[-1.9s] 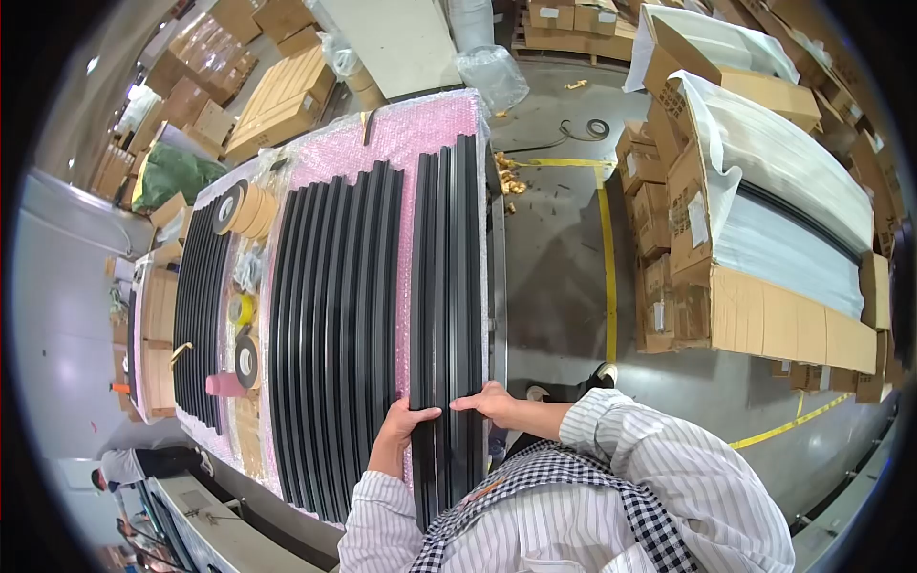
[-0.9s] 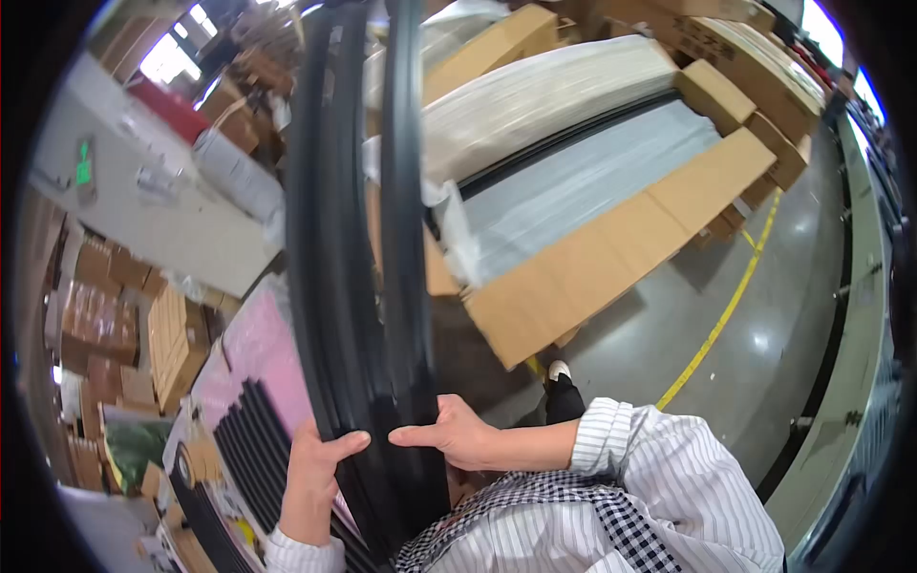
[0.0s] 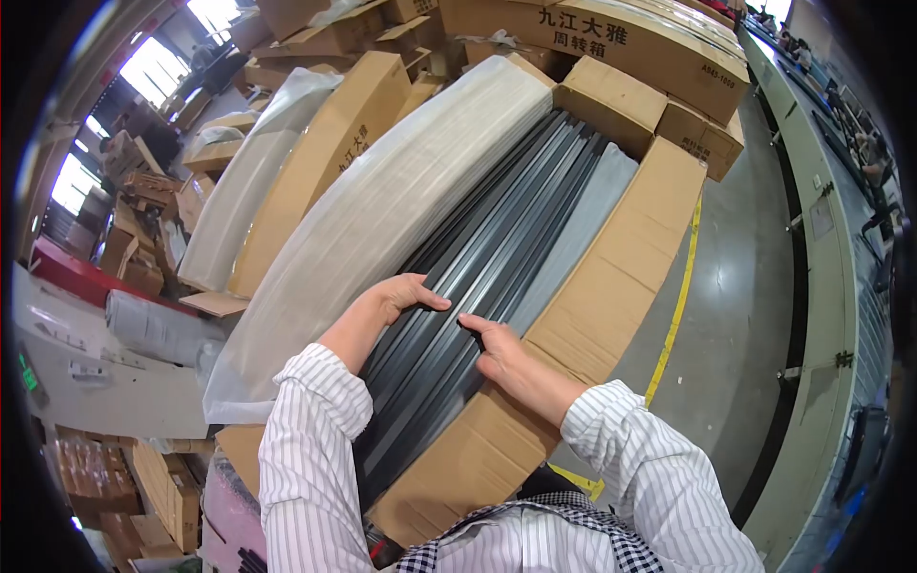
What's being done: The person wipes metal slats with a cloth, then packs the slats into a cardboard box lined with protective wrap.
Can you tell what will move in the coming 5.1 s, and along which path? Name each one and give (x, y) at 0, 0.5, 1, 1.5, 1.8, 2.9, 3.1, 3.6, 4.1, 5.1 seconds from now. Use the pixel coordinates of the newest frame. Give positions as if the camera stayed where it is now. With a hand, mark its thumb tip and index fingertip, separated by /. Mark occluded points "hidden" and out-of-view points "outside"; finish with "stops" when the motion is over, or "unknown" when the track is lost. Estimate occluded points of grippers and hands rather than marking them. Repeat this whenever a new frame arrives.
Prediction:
bunch of black metal slats: (467, 291) (459, 274) (455, 274) (428, 318) (420, 331) (372, 378) (336, 479) stops
black metal slat: outside outside outside outside outside outside outside outside outside (457, 351)
black metal slat: outside outside outside outside outside outside outside outside outside (549, 402)
left hand: (450, 307)/(449, 292) (448, 284)/(436, 284) (440, 262)/(425, 263) (373, 410)/(359, 377) (323, 438)/(322, 415) outside/(280, 572) outside outside outside (445, 372)/(440, 329)
right hand: (460, 317)/(457, 313) (447, 310)/(452, 309) (455, 292)/(458, 298) (474, 303)/(486, 323) (442, 347)/(435, 329) (407, 402)/(370, 393) (345, 451)/(319, 445) outside outside (531, 439)/(531, 444)

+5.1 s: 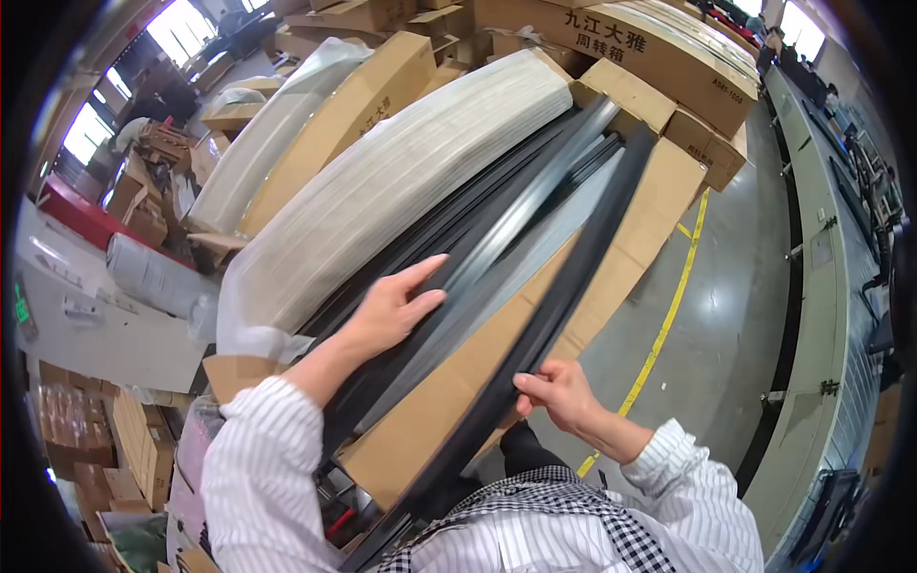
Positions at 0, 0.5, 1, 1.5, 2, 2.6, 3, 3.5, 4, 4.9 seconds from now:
black metal slat: (456, 275) (494, 245) (490, 226) (493, 224) (480, 235) stops
black metal slat: (536, 341) (596, 313) (587, 299) (574, 276) (506, 255) (507, 258) (501, 256) stops
white protective wrap sheet: (380, 186) (380, 186) (380, 186) (380, 186) (380, 186) (380, 186) (380, 186) (380, 186) (380, 186) (408, 235)
left hand: (441, 298)/(441, 261) (523, 264)/(525, 241) (503, 239)/(501, 214) (508, 241)/(512, 224) (485, 222)/(486, 236) (496, 245)/(490, 236) (499, 259)/(493, 250) (520, 278)/(516, 243) (496, 250)/(493, 208) (354, 363)/(357, 351)
right hand: (515, 379)/(514, 387) (566, 349)/(562, 353) (557, 340)/(550, 337) (549, 298)/(544, 300) (523, 227)/(529, 237) (552, 238)/(545, 242) (556, 240)/(549, 244) (556, 241)/(549, 244) (554, 237)/(546, 241) (542, 228)/(540, 220)

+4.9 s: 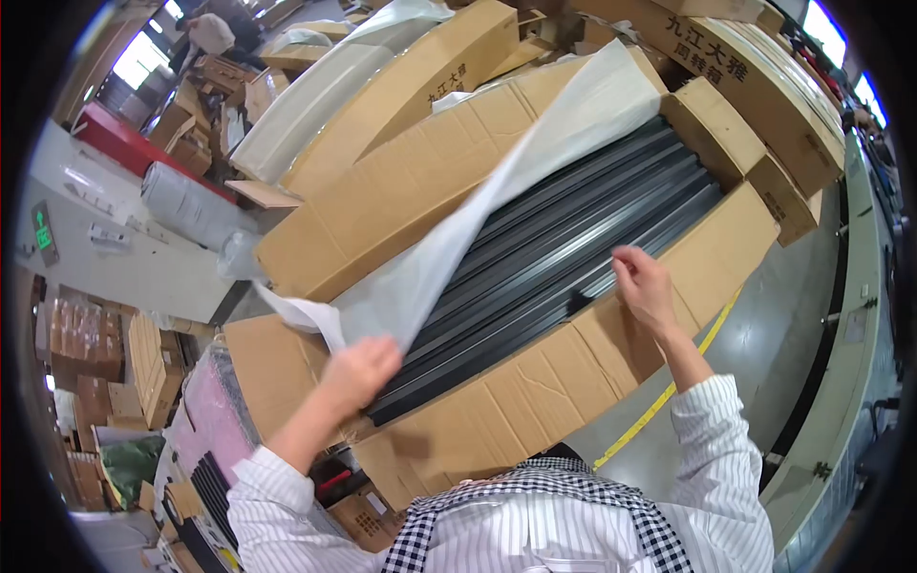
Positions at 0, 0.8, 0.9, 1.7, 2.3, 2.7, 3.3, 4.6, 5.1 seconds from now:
white protective wrap sheet: (466, 222) (510, 265) (508, 266) (459, 306) (461, 291) (500, 277) (489, 280) stops
torn white protective wrap sheet: hidden hidden hidden hidden (399, 121) (399, 121) (399, 121) (379, 123) (338, 68)
left hand: (386, 364)/(391, 354) (409, 403)/(407, 398) (408, 402)/(408, 390) (357, 419)/(355, 421) (363, 438)/(372, 426) (257, 322)/(245, 287) (269, 365)/(283, 338) (454, 77)/(455, 79) unknown
right hand: (616, 262)/(615, 252) (670, 233)/(663, 222) (671, 227)/(664, 217) (539, 311)/(529, 304) (547, 310)/(552, 313) (535, 318)/(540, 320) (331, 333)/(335, 307) (285, 349)/(304, 318) unknown

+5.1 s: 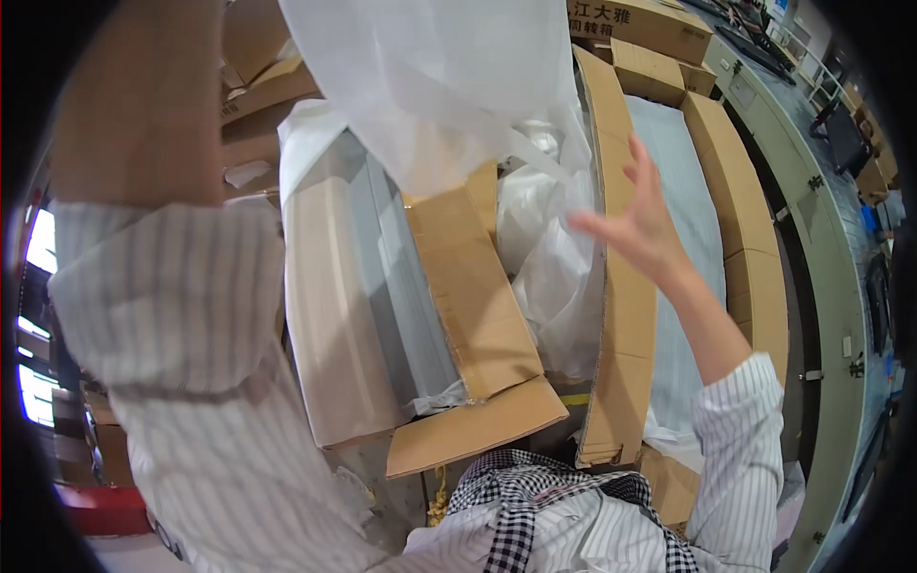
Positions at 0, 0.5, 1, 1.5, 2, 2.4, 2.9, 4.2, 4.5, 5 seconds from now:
torn white protective wrap sheet: (605, 167) (698, 41) (871, 226) (886, 345) (857, 325) (811, 301) (804, 332) (785, 308) (825, 295) (829, 273)

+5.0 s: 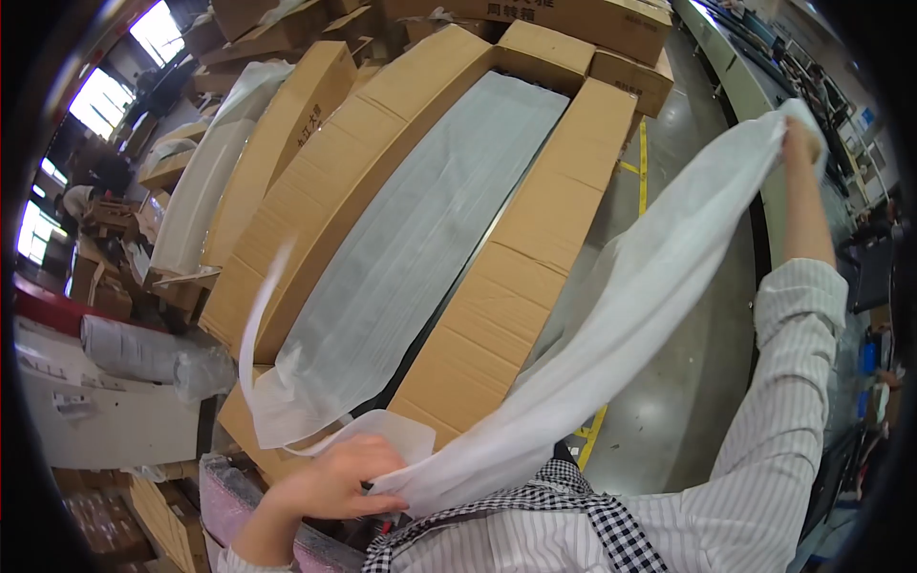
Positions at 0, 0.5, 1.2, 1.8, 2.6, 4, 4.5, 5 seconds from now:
torn white protective wrap sheet: (623, 329) (525, 248) (528, 278) (522, 268) (493, 299) (478, 314) (463, 318) hidden
left hand: (392, 499)/(395, 474) (344, 387)/(339, 363) (395, 385)/(388, 366) (402, 373)/(392, 368) (380, 387)/(381, 408) outside (299, 545)/(287, 533) outside
right hand: (783, 111)/(789, 125) (573, 54)/(585, 57) (553, 95)/(559, 83) (549, 99)/(537, 91) (496, 163)/(480, 158) (316, 378)/(312, 371) (296, 395)/(293, 395) (240, 520)/(231, 521)

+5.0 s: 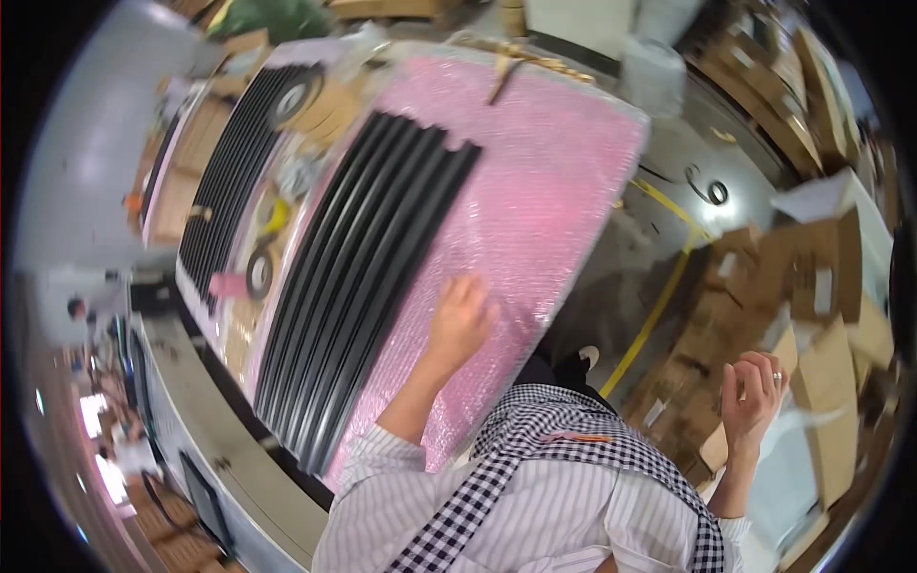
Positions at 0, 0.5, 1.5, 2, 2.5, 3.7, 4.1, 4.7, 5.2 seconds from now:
bunch of black metal slats: (370, 286) (370, 286) (391, 334) (398, 333) (388, 384) (778, 511) (769, 506) (760, 496) (758, 495)
left hand: (492, 313)/(486, 287) (408, 350)/(389, 335) (461, 247)/(465, 262) (461, 257)/(465, 261) (499, 307)/(490, 315) (784, 481)/(777, 480) (773, 482)/(768, 481) (759, 472)/(756, 469) (757, 484)/(756, 473)
right hand: (724, 371)/(735, 372) (508, 284)/(493, 264) (465, 206)/(444, 190) (472, 222)/(465, 233) (513, 268)/(490, 281) (784, 476)/(774, 481) (775, 481)/(765, 484) (757, 466)/(749, 469) (744, 485)/(747, 502)

